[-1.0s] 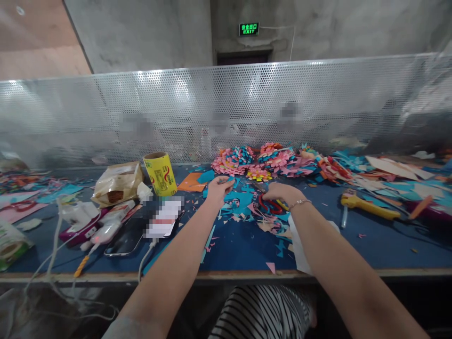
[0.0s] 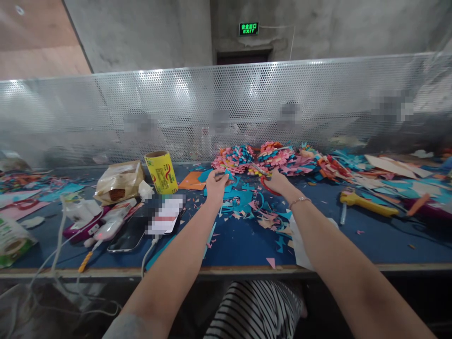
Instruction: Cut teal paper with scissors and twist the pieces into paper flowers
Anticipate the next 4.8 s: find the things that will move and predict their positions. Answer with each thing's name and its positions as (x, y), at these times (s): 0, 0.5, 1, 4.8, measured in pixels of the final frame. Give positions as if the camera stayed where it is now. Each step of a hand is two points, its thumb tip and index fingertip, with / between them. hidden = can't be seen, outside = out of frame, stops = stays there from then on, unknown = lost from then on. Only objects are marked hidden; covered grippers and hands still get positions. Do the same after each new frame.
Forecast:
red-handled scissors: (267, 184) (248, 180) hidden hidden
right hand: (260, 180)/(269, 176) (244, 183)/(243, 178) unknown

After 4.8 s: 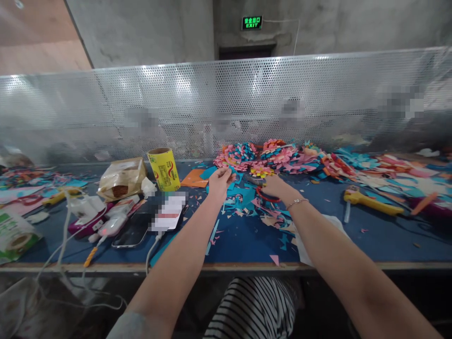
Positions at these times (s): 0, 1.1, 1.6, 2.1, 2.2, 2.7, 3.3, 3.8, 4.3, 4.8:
small folded teal paper piece: (231, 171) (238, 175) (240, 176) (240, 179) stops
left hand: (234, 168)/(229, 170) (238, 172)/(238, 177) (244, 180)/(242, 176) (242, 185)/(239, 179) (242, 184)/(239, 179) (243, 181)/(240, 179) stops

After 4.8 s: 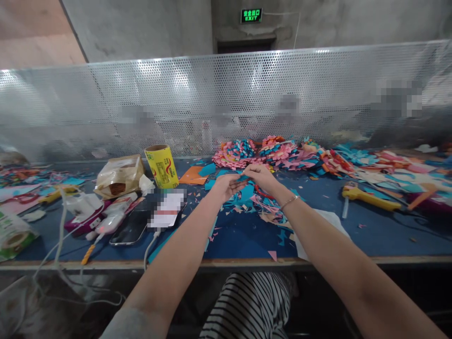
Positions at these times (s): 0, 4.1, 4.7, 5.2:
teal paper sheet: hidden (227, 184) (232, 182) (236, 172)
left hand: (241, 177)/(240, 176) (223, 186)/(225, 190) (225, 179)/(226, 183) (237, 174)/(231, 177)
right hand: (244, 173)/(244, 177) (229, 193)/(229, 193) (238, 181)/(232, 179) (242, 173)/(241, 172)

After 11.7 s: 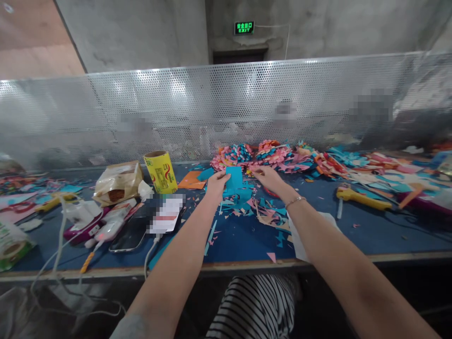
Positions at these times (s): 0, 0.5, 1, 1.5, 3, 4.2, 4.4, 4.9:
left hand: (234, 173)/(230, 173) (229, 173)/(225, 174) (227, 166)/(226, 171) (230, 172)/(229, 175) (236, 175)/(236, 175) stops
right hand: (255, 174)/(252, 174) (241, 177)/(230, 170) (240, 182)/(229, 165) (236, 176)/(233, 162) (240, 171)/(244, 173) (240, 172)/(243, 176) (239, 173)/(243, 177) (237, 176)/(243, 179)

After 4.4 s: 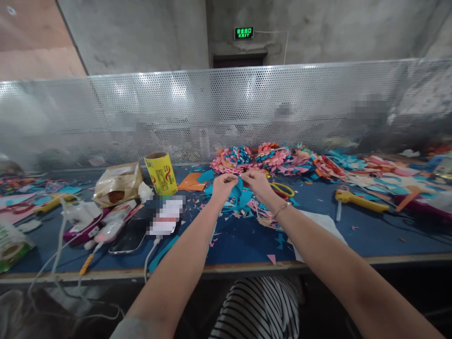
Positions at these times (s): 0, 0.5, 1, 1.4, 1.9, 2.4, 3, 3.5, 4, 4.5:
teal paper sheet: (238, 186) (236, 186) (234, 184) (234, 184) (233, 184) (232, 184) (237, 182) (237, 179) (240, 180) (234, 177)
left hand: (238, 181)/(238, 179) (236, 179)/(237, 177) (234, 176)/(234, 175) (234, 176)/(235, 174) (231, 176)/(232, 175) (230, 175)/(232, 174) (237, 177)/(238, 175) (242, 186)/(242, 173) (242, 188)/(243, 175) (235, 177)/(227, 169)
right hand: (239, 175)/(243, 179) (237, 178)/(244, 181) (235, 181)/(240, 182) (235, 180)/(241, 182) (232, 186)/(238, 185) (232, 193)/(237, 189) (235, 181)/(243, 183) (241, 175)/(248, 179) (252, 167)/(254, 172) (241, 186)/(243, 182)

